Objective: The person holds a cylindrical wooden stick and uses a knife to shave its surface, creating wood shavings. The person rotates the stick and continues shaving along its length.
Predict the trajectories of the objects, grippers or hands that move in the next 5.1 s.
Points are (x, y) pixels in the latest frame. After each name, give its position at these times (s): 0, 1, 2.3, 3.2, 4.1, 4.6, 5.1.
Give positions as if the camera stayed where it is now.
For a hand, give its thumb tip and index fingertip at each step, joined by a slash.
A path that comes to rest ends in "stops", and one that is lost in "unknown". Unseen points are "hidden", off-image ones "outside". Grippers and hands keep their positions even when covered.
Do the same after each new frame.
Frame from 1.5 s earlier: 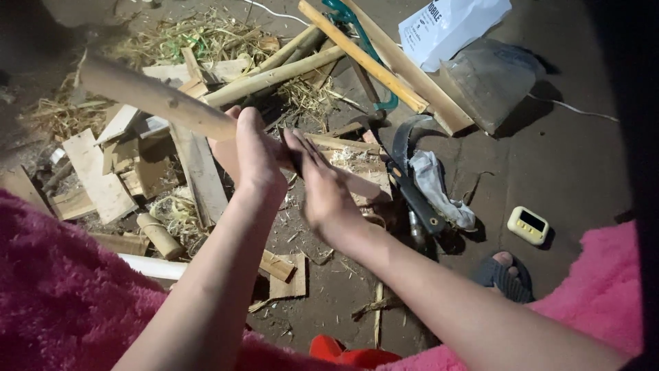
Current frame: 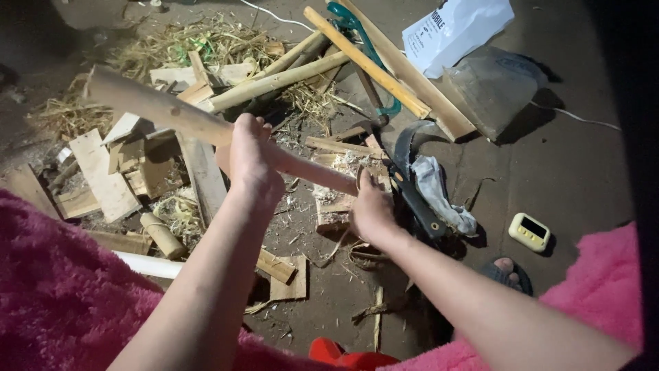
pale shaved wooden stick: (232, 137) (237, 121) (243, 122) (262, 105) (258, 103) (252, 113) (227, 129)
reddish-brown sandpaper piece: (362, 177) (291, 143) (295, 128) (353, 158) (352, 156) (352, 156) (328, 153)
left hand: (255, 118)/(257, 119) (261, 107)/(239, 119) (278, 95)/(266, 126) (305, 115)/(279, 102) (289, 93)/(270, 106) (277, 98)/(267, 110) (262, 110)/(267, 124)
right hand: (349, 188)/(354, 177) (301, 144)/(301, 127) (320, 168)/(311, 118) (346, 168)/(355, 140) (330, 137)/(332, 136) (341, 166)/(343, 148) (349, 182)/(345, 157)

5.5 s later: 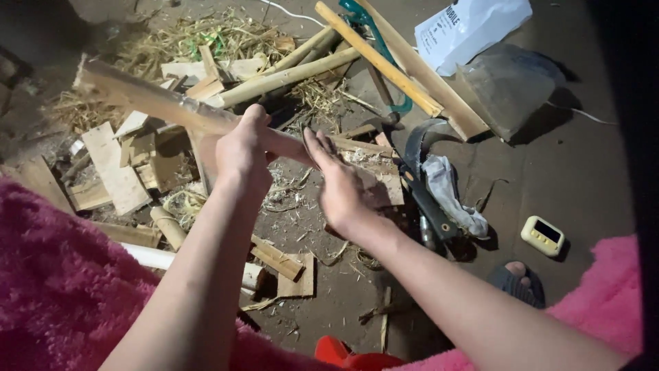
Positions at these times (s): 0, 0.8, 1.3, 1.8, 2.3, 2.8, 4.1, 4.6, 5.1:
pale shaved wooden stick: (232, 127) (233, 143) (234, 155) (234, 159) (232, 145) (234, 149) (274, 143) (290, 156) (288, 160)
reddish-brown sandpaper piece: (309, 145) (367, 170) (370, 171) (367, 177) (366, 173) (356, 169) (383, 141) (372, 106) (369, 102)
left hand: (265, 108)/(269, 125) (286, 129)/(267, 150) (286, 146)/(270, 159) (284, 158)/(264, 163) (291, 141)/(281, 154) (279, 136)/(273, 150) (216, 101)/(251, 109) (300, 106)/(326, 112) (312, 116)/(344, 125)
right hand: (323, 167)/(312, 122) (368, 196)/(359, 156) (370, 198)/(358, 159) (364, 200)/(361, 162) (356, 192)/(359, 163) (366, 196)/(351, 152) (391, 136)/(384, 138) (388, 97)/(365, 107) (393, 106)/(382, 115)

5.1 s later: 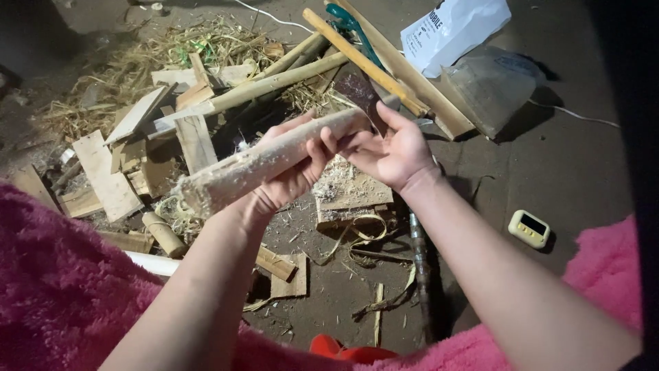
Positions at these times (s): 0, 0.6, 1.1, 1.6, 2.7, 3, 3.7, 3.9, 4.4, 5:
pale shaved wooden stick: (283, 153) (332, 126) (351, 134) (351, 125) (351, 122) (351, 124) (352, 123) (354, 120) stops
reddish-brown sandpaper piece: (359, 98) (390, 112) (389, 133) (305, 83) (307, 90) (345, 116) (349, 115) (304, 82) (293, 75) (297, 75)
left hand: (306, 110)/(336, 119) (280, 92)/(313, 108) (279, 99)/(288, 99) (273, 83)/(271, 77) (292, 89)/(281, 88) (290, 93)/(280, 93) (288, 98)/(279, 90) (288, 90)/(279, 80) (285, 89)/(284, 81) (289, 98)/(284, 86)
right hand: (382, 101)/(372, 110) (405, 114)/(389, 124) (402, 126)/(399, 134) (325, 119)/(316, 83) (334, 137)/(318, 78) (354, 156)/(352, 106) (355, 143)/(343, 95) (325, 119)/(309, 68) (319, 122)/(296, 62) (330, 127)/(311, 61)

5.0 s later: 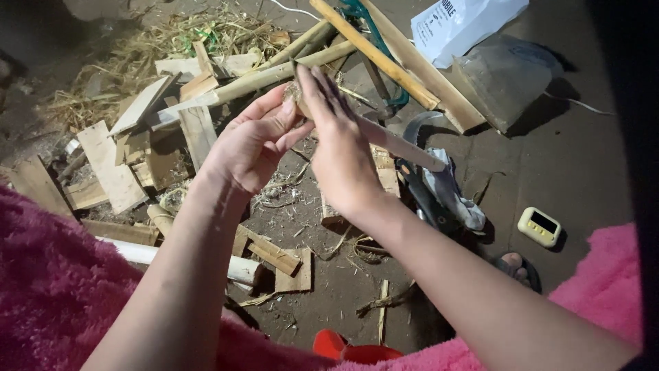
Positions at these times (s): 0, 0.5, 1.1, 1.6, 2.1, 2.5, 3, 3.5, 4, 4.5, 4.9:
reddish-brown sandpaper piece: (299, 79) (308, 78) (298, 79) (310, 92) (316, 102) (380, 127) (359, 116) (341, 111) (370, 115) (322, 89) (349, 109)
left hand: (290, 103)/(286, 90) (290, 108)/(288, 88) (294, 108)/(289, 89) (287, 110)/(284, 93) (284, 109)/(283, 94) (282, 112)/(282, 98) (285, 114)/(283, 99) (287, 116)/(281, 107) (294, 107)/(288, 93) (307, 103)/(292, 84) (300, 109)/(286, 89)
right hand: (334, 135)/(314, 65) (331, 134)/(313, 65) (321, 134)/(307, 55) (332, 145)/(315, 65) (326, 148)/(317, 82) (367, 136)/(367, 112) (351, 149)/(348, 98) (346, 123)/(325, 100) (366, 132)/(365, 102) (337, 138)/(323, 68) (347, 130)/(346, 89)

